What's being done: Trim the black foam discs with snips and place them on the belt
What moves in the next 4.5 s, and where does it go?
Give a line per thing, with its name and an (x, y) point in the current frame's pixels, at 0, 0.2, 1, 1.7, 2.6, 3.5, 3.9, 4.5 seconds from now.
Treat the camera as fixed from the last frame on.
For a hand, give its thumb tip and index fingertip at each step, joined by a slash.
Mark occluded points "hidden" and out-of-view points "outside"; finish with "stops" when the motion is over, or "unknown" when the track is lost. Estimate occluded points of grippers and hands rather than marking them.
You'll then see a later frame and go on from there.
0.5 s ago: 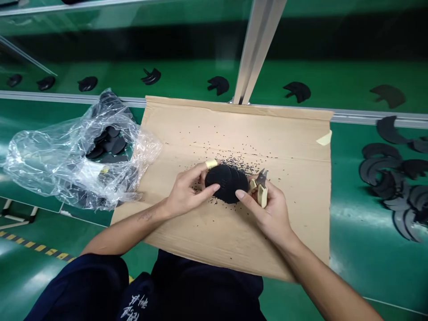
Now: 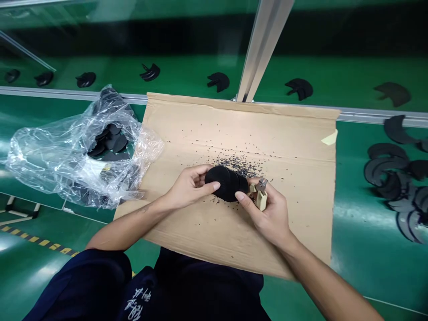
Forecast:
yellow-handled snips: (261, 194) (259, 193) (251, 208) (246, 207) (253, 197) (242, 196) (247, 201) (247, 194)
black foam disc: (219, 181) (218, 182) (217, 196) (215, 200) (213, 196) (214, 198) (212, 191) (223, 198)
black crescent foam piece: (237, 186) (236, 186) (232, 199) (228, 202) (223, 195) (224, 199) (225, 193) (231, 201)
left hand: (223, 182)/(220, 178) (222, 184)/(219, 182) (227, 202)/(232, 186) (223, 202)/(228, 192) (223, 199)/(229, 185) (223, 203)/(230, 192) (222, 194)/(223, 183) (216, 192)/(228, 186)
right hand: (236, 188)/(246, 193) (235, 189)/(245, 194) (234, 199)/(232, 197) (230, 200)/(226, 198) (238, 194)/(233, 184) (245, 188)/(239, 187) (234, 197)/(232, 192) (249, 186)/(242, 180)

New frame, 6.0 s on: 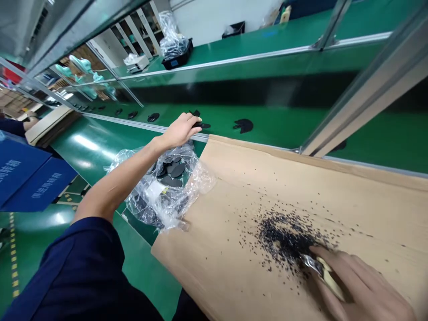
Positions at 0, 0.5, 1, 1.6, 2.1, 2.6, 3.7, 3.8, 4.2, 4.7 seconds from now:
yellow-handled snips: (322, 271) hidden hidden (318, 286) (358, 293) (351, 303) (328, 299) (327, 299) (328, 300) (324, 314)
black crescent foam piece: (195, 113) (194, 115) (186, 107) (281, 262) (311, 283) (319, 287) (296, 278) (296, 279) (297, 279) (293, 287)
black foam disc: hidden hidden hidden hidden (224, 205) (287, 259) (272, 259) (272, 259) (272, 260) (272, 273)
left hand: (200, 129)/(202, 123) (194, 117)/(197, 112) (183, 111)/(185, 111) (199, 191)/(196, 192) (208, 207)/(219, 208) (279, 268)/(284, 247) (278, 259)/(269, 245) (279, 260)/(269, 246) (280, 261)/(278, 246) (286, 292)/(297, 268)

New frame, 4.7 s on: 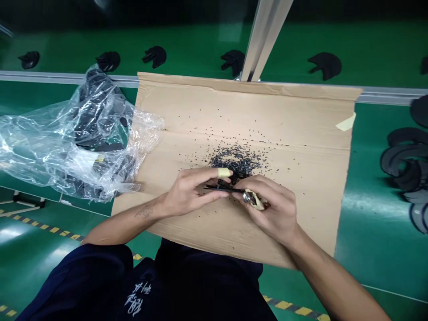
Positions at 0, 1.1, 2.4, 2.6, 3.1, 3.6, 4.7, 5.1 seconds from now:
yellow-handled snips: (253, 199) (251, 203) (252, 206) (255, 206) (260, 191) (245, 190) (250, 197) (274, 198)
black crescent foam piece: (231, 190) (227, 196) (221, 209) (224, 212) (225, 186) (226, 192) (228, 188) (231, 188)
black foam disc: (218, 187) (213, 193) (212, 211) (212, 214) (216, 184) (217, 191) (217, 187) (222, 185)
left hand: (229, 196)/(236, 177) (228, 203)/(233, 186) (225, 206)/(227, 201) (226, 205)/(231, 203) (225, 193)/(229, 178) (223, 194)/(233, 183) (220, 190)/(223, 177) (214, 182)/(229, 177)
right hand: (238, 191)/(233, 190) (233, 196)/(230, 195) (228, 204)/(231, 201) (231, 203)/(234, 200) (245, 186)/(239, 181) (241, 184)/(237, 178) (239, 189)/(236, 187) (250, 186)/(247, 186)

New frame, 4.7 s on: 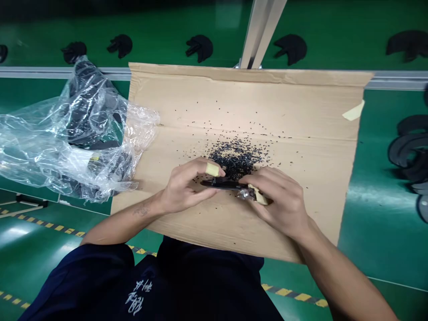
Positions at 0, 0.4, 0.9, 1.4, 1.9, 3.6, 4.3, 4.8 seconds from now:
yellow-handled snips: (251, 193) (278, 195) (248, 187) (246, 189) (250, 184) hidden (242, 210) (247, 203)
black crescent foam piece: (229, 185) (232, 184) (234, 194) (234, 198) (235, 197) (107, 42) (23, 44) (23, 44)
black foam disc: (217, 184) (223, 182) (222, 191) (222, 195) (221, 196) (105, 45) (22, 45) (22, 45)
black crescent foam piece: (1, 56) (1, 56) (1, 56) (1, 56) (1, 56) (1, 56) (202, 213) (216, 203)
clear plastic bag of discs: (72, 138) (72, 138) (72, 138) (72, 138) (72, 138) (72, 138) (72, 138) (81, 143)
left hand: (220, 186)/(223, 174) (214, 179)/(230, 173) (217, 184)/(230, 180) (220, 188)/(234, 183) (224, 195)/(237, 183) (109, 42)/(108, 37) (189, 166)/(192, 165) (112, 103)/(101, 92)
right hand: (240, 185)/(237, 183) (252, 182)/(249, 183) (243, 180)/(240, 173) (242, 178)/(241, 172) (251, 174)/(246, 173) unknown

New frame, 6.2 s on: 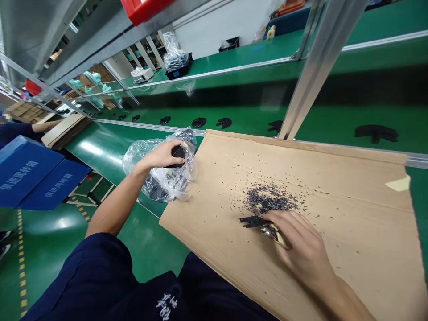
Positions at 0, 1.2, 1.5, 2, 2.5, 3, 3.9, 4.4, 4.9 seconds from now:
yellow-handled snips: (274, 234) (282, 230) (289, 227) (293, 227) (310, 225) (305, 224) (303, 226) (298, 234) (290, 243)
black crescent foam piece: (254, 221) (254, 222) (259, 220) (260, 218) (270, 219) (272, 227) (263, 238) (269, 240) (270, 253)
black foam disc: (178, 154) (195, 169) (200, 170) (227, 187) (258, 199) (256, 210) (257, 216) (259, 217) (256, 221)
black foam disc: hidden (200, 175) (209, 179) stops
left hand: (185, 161)/(188, 152) (191, 164)/(189, 167) (196, 165)/(193, 167) (222, 178)/(227, 168) (253, 197)/(262, 187) (258, 206)/(259, 195) (264, 216)/(267, 211) (267, 223)/(269, 213) (268, 229)/(275, 216)
right hand: (277, 226)/(261, 217) (273, 223)/(265, 216) (272, 218)/(271, 213) (272, 216)/(272, 212) (284, 211)/(297, 228) (279, 211)/(282, 217) (274, 217)/(276, 210) (273, 223)/(275, 218) (274, 230)/(268, 223)

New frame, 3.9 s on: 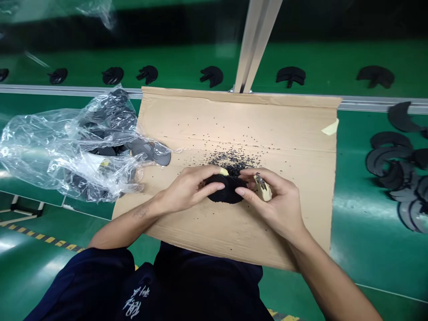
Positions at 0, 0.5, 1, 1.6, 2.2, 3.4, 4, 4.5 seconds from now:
yellow-handled snips: (262, 187) (257, 197) (250, 208) (248, 206) (251, 201) (259, 203) (249, 192) (245, 193)
black crescent foam piece: (231, 190) (233, 190) (230, 198) (228, 199) (228, 195) (231, 192) (222, 191) (225, 194)
black foam disc: (218, 186) (219, 188) (216, 195) (215, 198) (213, 193) (216, 189) (211, 189) (215, 193)
left hand: (224, 185)/(228, 178) (228, 192)/(229, 181) (229, 201)/(235, 186) (226, 200)/(228, 189) (230, 206)/(233, 183) (229, 199)/(232, 185) (227, 197)/(230, 183) (225, 197)/(232, 187)
right hand: (235, 184)/(236, 174) (234, 192)/(236, 186) (235, 197)/(229, 194) (233, 197)/(228, 194) (230, 195)/(230, 193) (235, 195)/(237, 187) (240, 187)/(241, 186) (241, 188)/(238, 187)

